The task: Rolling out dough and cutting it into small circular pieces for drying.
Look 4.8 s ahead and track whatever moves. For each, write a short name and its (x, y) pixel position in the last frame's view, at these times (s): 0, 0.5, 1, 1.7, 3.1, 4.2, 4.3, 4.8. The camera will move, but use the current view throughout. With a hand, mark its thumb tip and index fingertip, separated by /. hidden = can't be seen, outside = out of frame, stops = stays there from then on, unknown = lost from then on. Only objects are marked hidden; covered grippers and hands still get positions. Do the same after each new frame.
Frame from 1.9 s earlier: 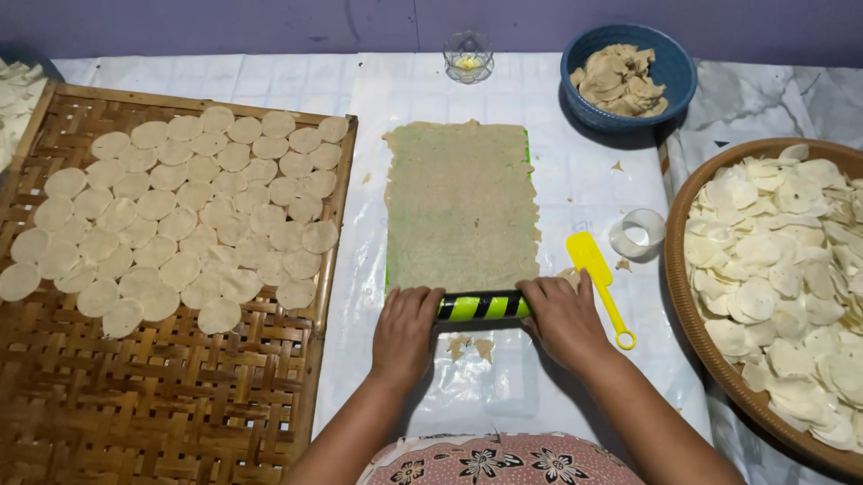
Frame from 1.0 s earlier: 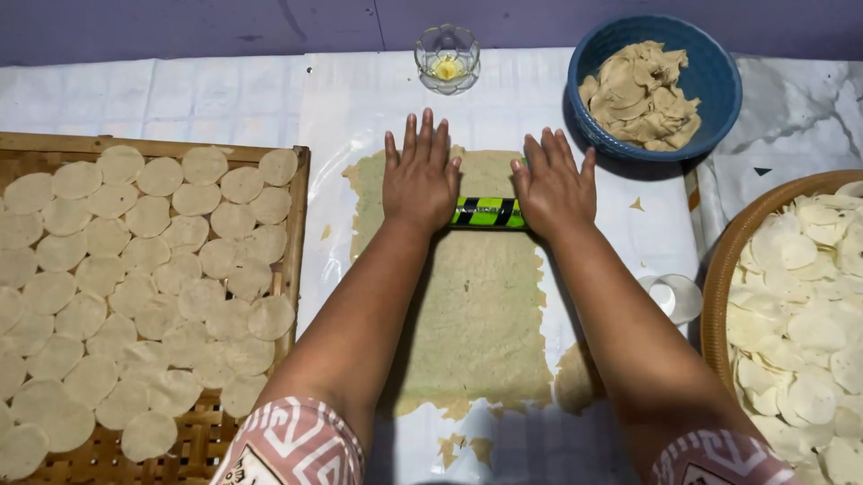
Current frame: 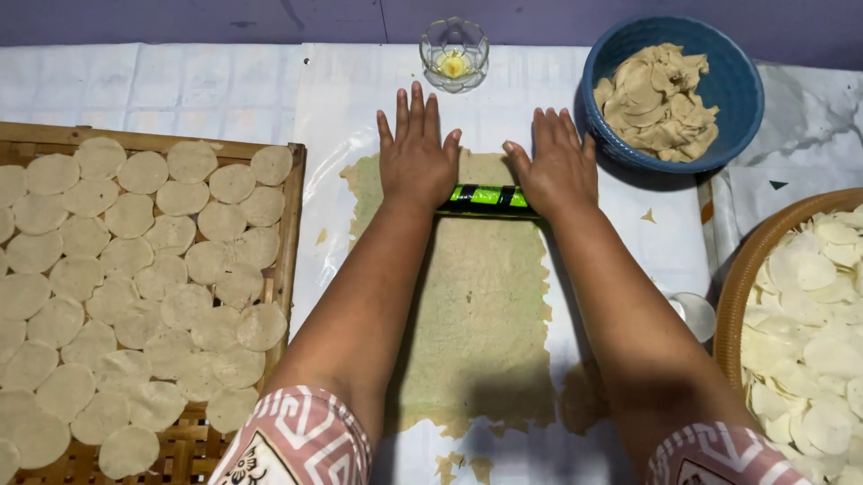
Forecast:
green and black striped rolling pin: (488, 201) (495, 212) (488, 162) (498, 266) (497, 209) (485, 269) (485, 259) (492, 231)
left hand: (455, 130)/(428, 97) (457, 223)/(445, 183) (457, 127)/(442, 109) (476, 282)/(473, 237) (459, 231)/(460, 188) (466, 286)/(460, 238) (479, 272)/(459, 217) (480, 204)/(452, 164)
right hand: (509, 142)/(541, 114) (492, 244)/(517, 200) (488, 142)/(513, 132) (514, 286)/(512, 249) (521, 229)/(532, 188) (516, 291)/(530, 242) (513, 262)/(536, 220) (517, 202)/(536, 167)

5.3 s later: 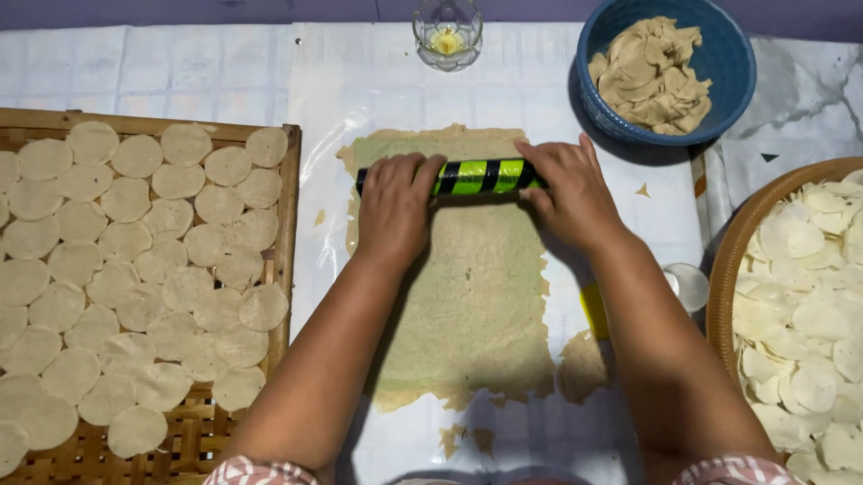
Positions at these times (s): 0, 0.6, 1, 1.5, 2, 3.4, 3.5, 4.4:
green and black striped rolling pin: (465, 178) (479, 165) (477, 167) (479, 176) (473, 219) (464, 213) (461, 208) (338, 231)
clear plastic cup dough cutter: (682, 288) (682, 288) (682, 288) (682, 288) (682, 288) (682, 288) (682, 288) (684, 307)
left hand: (434, 201)/(442, 155) (444, 122)/(419, 82) (438, 129)/(418, 94) (444, 148)/(427, 114) (435, 225)/(434, 197) (439, 235)/(446, 193) (433, 232)/(438, 189) (345, 306)/(302, 266)
right hand: (521, 195)/(517, 143) (513, 105)/(520, 79) (510, 117)/(521, 85) (508, 138)/(519, 106) (516, 241)/(530, 193) (483, 127)/(479, 119) (489, 119)/(485, 108) (648, 310)/(658, 279)

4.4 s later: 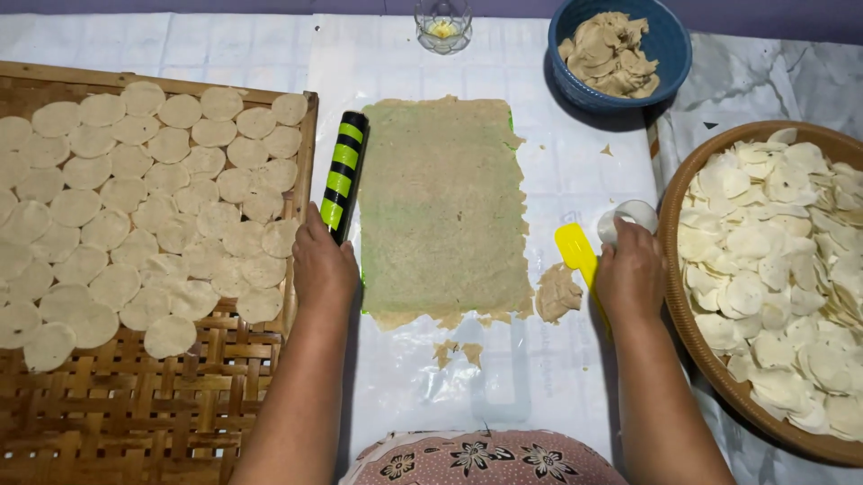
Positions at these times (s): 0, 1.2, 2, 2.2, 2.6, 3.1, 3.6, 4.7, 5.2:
green and black striped rolling pin: (341, 178) (332, 212) (333, 219) (335, 219) (333, 219) (332, 220) (336, 221) stops
clear plastic cup dough cutter: (630, 224) (500, 299) (495, 321) (492, 313) (488, 307) (483, 305) (495, 265) (504, 220) (492, 218)
left hand: (345, 247)/(309, 208) (343, 277)/(326, 251) stops
right hand: (609, 249)/(616, 221) (520, 302)/(508, 303) (492, 295)/(509, 268) (474, 288)/(492, 275) (478, 282)/(493, 271) (480, 281)/(492, 269) (486, 239)/(501, 228) (495, 195)/(511, 189) (477, 201)/(494, 194)

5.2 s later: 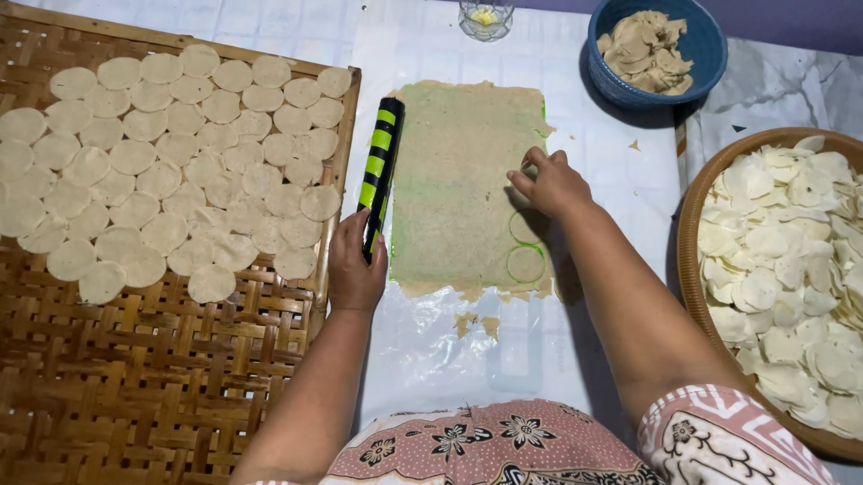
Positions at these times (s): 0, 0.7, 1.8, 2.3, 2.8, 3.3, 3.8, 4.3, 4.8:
clear plastic cup dough cutter: (529, 186) (531, 185) (531, 151) (532, 114) (528, 114) (516, 86) (500, 94) (506, 93) (500, 121)
left hand: (380, 239)/(368, 211) (381, 238)/(368, 209) (385, 239)/(373, 211) (388, 240)/(393, 218) stops
right hand: (511, 174)/(527, 171) (518, 167)/(531, 166) (516, 140)/(530, 137) (518, 98)/(533, 95) (515, 103)/(529, 102) (501, 67)/(517, 66) (482, 85)/(498, 82) (492, 78)/(506, 73) (484, 114)/(497, 111)

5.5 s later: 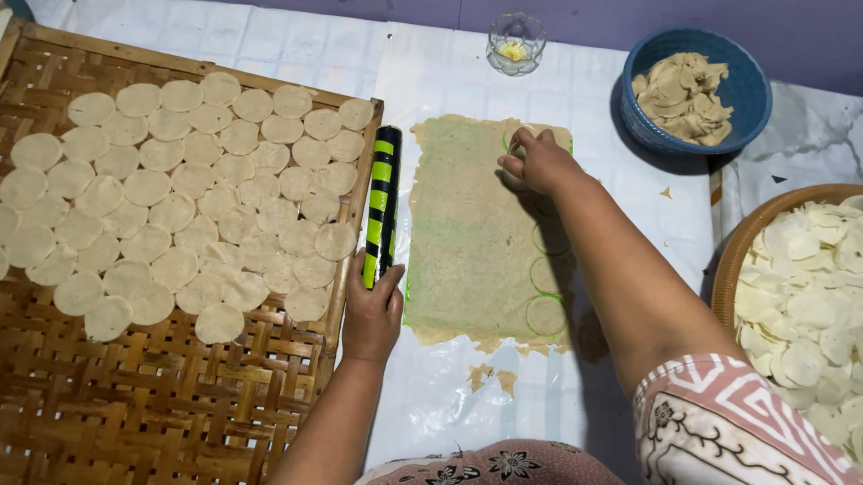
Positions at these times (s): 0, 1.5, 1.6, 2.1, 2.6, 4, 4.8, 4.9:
clear plastic cup dough cutter: (518, 166) (518, 207) (518, 218) (508, 238) (507, 238) (505, 281) (469, 313) (468, 309)
right hand: (501, 158)/(515, 150) (508, 196)/(518, 187) (510, 206)/(519, 196) (490, 232)/(504, 221) (492, 234)/(503, 220) (490, 281)/(499, 266) (450, 314)/(459, 300) (449, 312)/(459, 295)

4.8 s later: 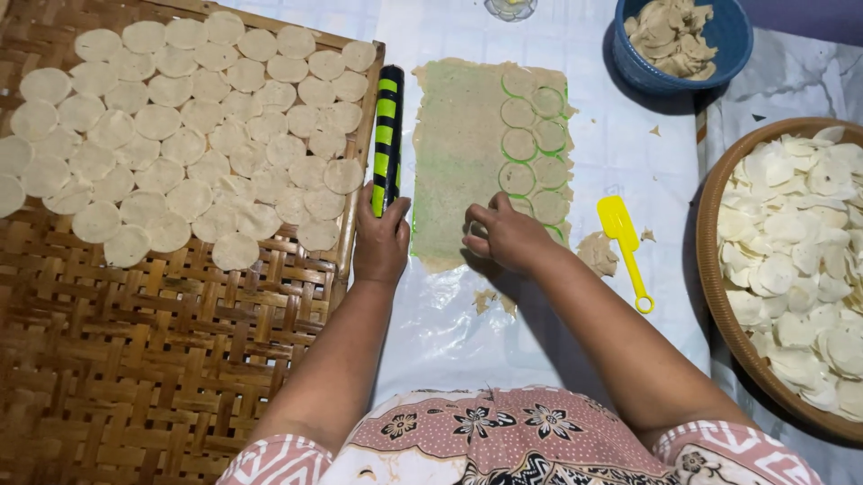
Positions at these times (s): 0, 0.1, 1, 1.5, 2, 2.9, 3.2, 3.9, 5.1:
clear plastic cup dough cutter: (481, 236) (480, 233) (474, 195) (474, 193) (485, 152) (482, 154) (493, 113) (479, 124) (480, 86)
right hand: (464, 236)/(471, 225) (463, 234)/(471, 221) (459, 195)/(469, 184) (460, 196)/(467, 184) (471, 147)/(481, 135) (467, 152)/(476, 146) (480, 106)/(490, 95) (464, 122)/(473, 113) (467, 83)/(477, 76)

